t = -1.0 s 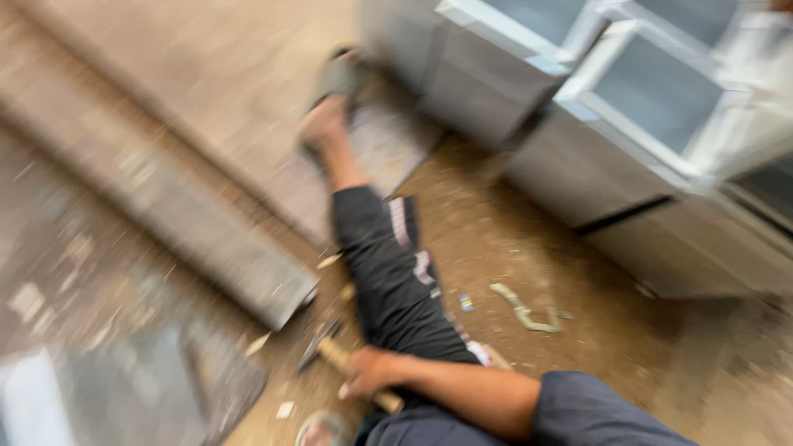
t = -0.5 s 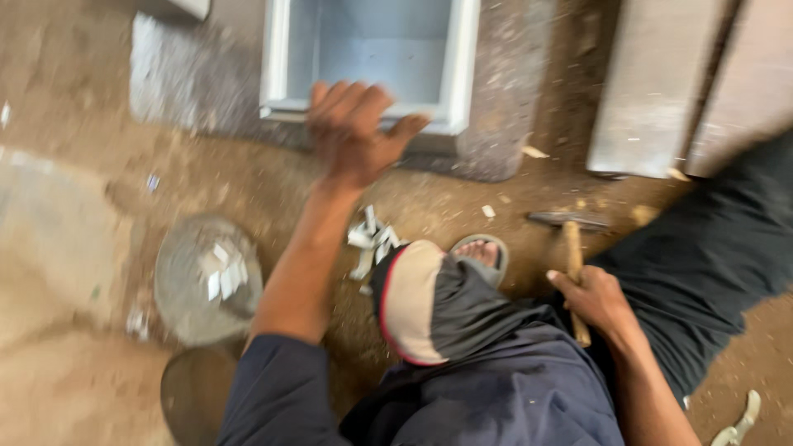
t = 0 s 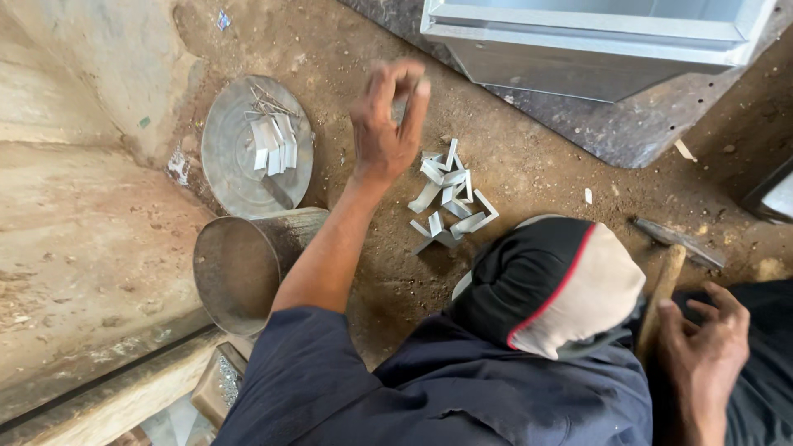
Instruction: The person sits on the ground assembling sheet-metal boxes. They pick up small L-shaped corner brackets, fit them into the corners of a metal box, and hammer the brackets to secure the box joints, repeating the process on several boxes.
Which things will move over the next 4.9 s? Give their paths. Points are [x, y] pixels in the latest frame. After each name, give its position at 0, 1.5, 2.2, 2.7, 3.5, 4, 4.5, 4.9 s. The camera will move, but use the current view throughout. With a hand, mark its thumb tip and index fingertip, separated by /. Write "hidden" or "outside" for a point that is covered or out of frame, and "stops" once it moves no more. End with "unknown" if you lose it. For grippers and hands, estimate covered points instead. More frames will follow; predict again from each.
wooden-handled hammer: [665, 282] [665, 282] [665, 282] [665, 282] [665, 282] [665, 282] [706, 271] outside
open square sheet-metal box: [595, 40] [595, 40] outside outside outside outside outside outside
small L-shaped metal corner bracket: [399, 109] [664, 215] [704, 223] outside outside outside outside outside
left hand: [427, 87]/[423, 77] [628, 225]/[636, 213] [659, 75]/[655, 28] [771, 182]/outside [776, 135]/outside [767, 126]/outside outside outside
right hand: [666, 305]/[697, 302] [700, 234]/[673, 218] [721, 230]/[714, 217] outside outside outside [676, 270]/[687, 281] outside

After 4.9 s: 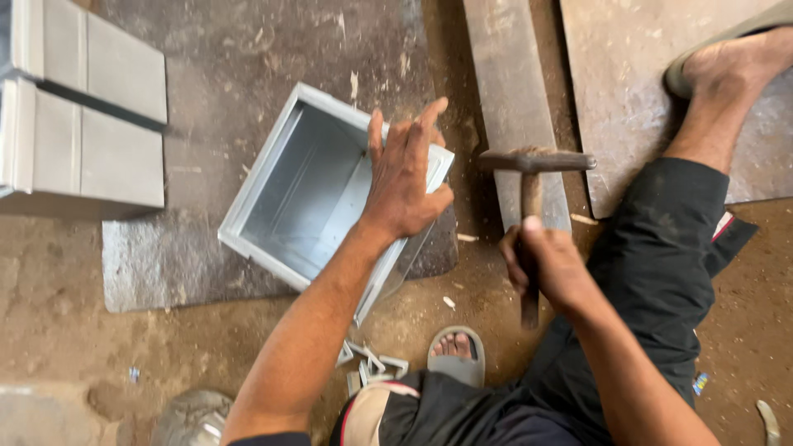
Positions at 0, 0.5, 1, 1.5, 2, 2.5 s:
wooden-handled hammer: [530, 211] [507, 198] [505, 196] [514, 304] [516, 343] [516, 343]
open square sheet-metal box: [335, 201] [332, 205] [333, 208] [329, 212] [373, 213] [384, 226]
small L-shaped metal corner bracket: [445, 160] [436, 162] [435, 158] [427, 154] hidden hidden
left hand: [438, 191]/[438, 100] [437, 188]/[431, 99] [434, 182]/[429, 103] [431, 178]/[427, 106] [516, 243]/[554, 198] [518, 266]/[566, 212]
right hand: [537, 219]/[522, 257] [538, 190]/[521, 229] [517, 187]/[506, 229] [506, 308]/[522, 333] [529, 229]/[540, 222] [527, 238]/[545, 240]

